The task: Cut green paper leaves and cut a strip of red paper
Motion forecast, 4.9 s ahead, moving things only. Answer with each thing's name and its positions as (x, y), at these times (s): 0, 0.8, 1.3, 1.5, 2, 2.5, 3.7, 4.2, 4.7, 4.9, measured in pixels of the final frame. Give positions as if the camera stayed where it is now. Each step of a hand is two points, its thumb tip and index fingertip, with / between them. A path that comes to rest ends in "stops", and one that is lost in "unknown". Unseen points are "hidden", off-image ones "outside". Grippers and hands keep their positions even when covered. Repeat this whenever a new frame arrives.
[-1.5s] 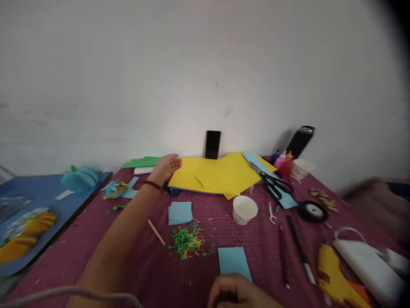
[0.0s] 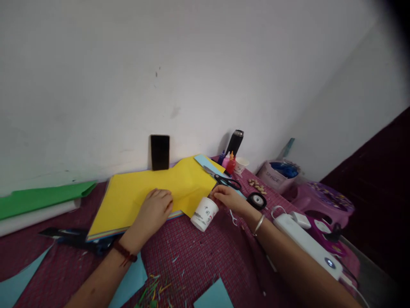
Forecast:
white paper cup: (204, 214) (208, 230) stops
yellow paper sheets: (160, 192) (159, 191) (157, 190) (158, 190) (160, 184) (160, 187) (156, 189) (157, 187) (155, 185) (154, 185)
left hand: (170, 203)/(172, 205) (162, 192)/(155, 174) (177, 207)/(183, 201) (177, 206)/(178, 197) (164, 197)/(164, 196) (173, 205)/(169, 202) (165, 213)/(166, 193) (165, 209)/(168, 198) (168, 206)/(166, 204) (167, 205)/(165, 204)
right hand: (212, 197)/(211, 198) (198, 192)/(194, 190) (198, 202)/(191, 195) (197, 205)/(189, 201) (202, 205)/(191, 202) (198, 195)/(196, 198) (194, 202)/(189, 197) (185, 209)/(177, 199) (182, 199)/(180, 200) (182, 199)/(180, 199)

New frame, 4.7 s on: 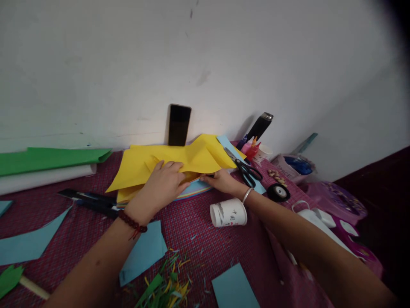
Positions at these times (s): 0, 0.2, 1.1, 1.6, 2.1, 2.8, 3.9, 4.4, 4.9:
left hand: (188, 184)/(184, 181) (187, 182)/(183, 182) (183, 183)/(181, 183) (181, 179)/(179, 182) (182, 178)/(179, 181) (181, 178)/(179, 180) (180, 178)/(179, 179) (181, 179)/(180, 180) (183, 187)/(180, 182)
right hand: (201, 179)/(198, 179) (201, 180)/(198, 179) (200, 178)/(196, 175) (202, 186)/(195, 179) (203, 179)/(198, 179) (208, 185)/(204, 182) (205, 182)/(202, 183) (200, 181)/(195, 181) (198, 182)/(193, 171)

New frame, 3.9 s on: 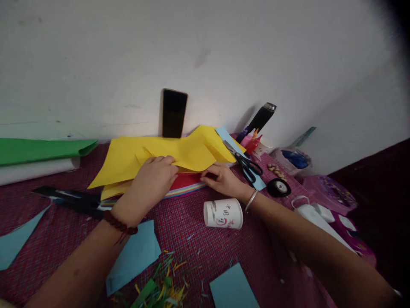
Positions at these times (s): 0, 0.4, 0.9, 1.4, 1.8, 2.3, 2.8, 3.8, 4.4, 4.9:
left hand: (175, 173)/(174, 174) (177, 174)/(175, 175) (178, 182)/(176, 177) (179, 177)/(175, 177) (177, 172)/(178, 174) (174, 175)/(177, 180) (180, 187)/(180, 179) (175, 174)/(173, 177) (172, 167)/(171, 170) (163, 169)/(171, 169)
right hand: (202, 177)/(199, 178) (197, 176)/(192, 177) (195, 178)/(189, 165) unknown

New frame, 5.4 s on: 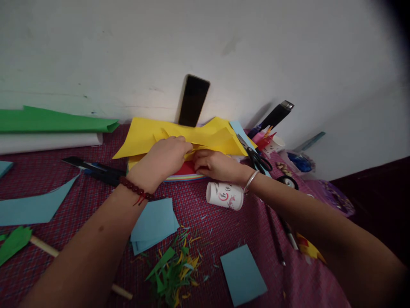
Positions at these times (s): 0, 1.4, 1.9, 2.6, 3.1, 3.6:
yellow paper sheets: (182, 135) (180, 139) (181, 139) (202, 148) (198, 147) (197, 146)
red paper sheet: (186, 169) (178, 179) (167, 178) (199, 173) stops
left hand: (183, 153)/(187, 155) (187, 155)/(187, 158) (173, 161)/(188, 154) (193, 183)/(190, 184) (194, 178)/(199, 172) (196, 181)/(192, 180)
right hand: (197, 171)/(197, 175) (187, 183)/(184, 178) (185, 184)/(182, 179) (213, 172)/(201, 172) (218, 175)/(212, 176) (214, 184)/(206, 183)

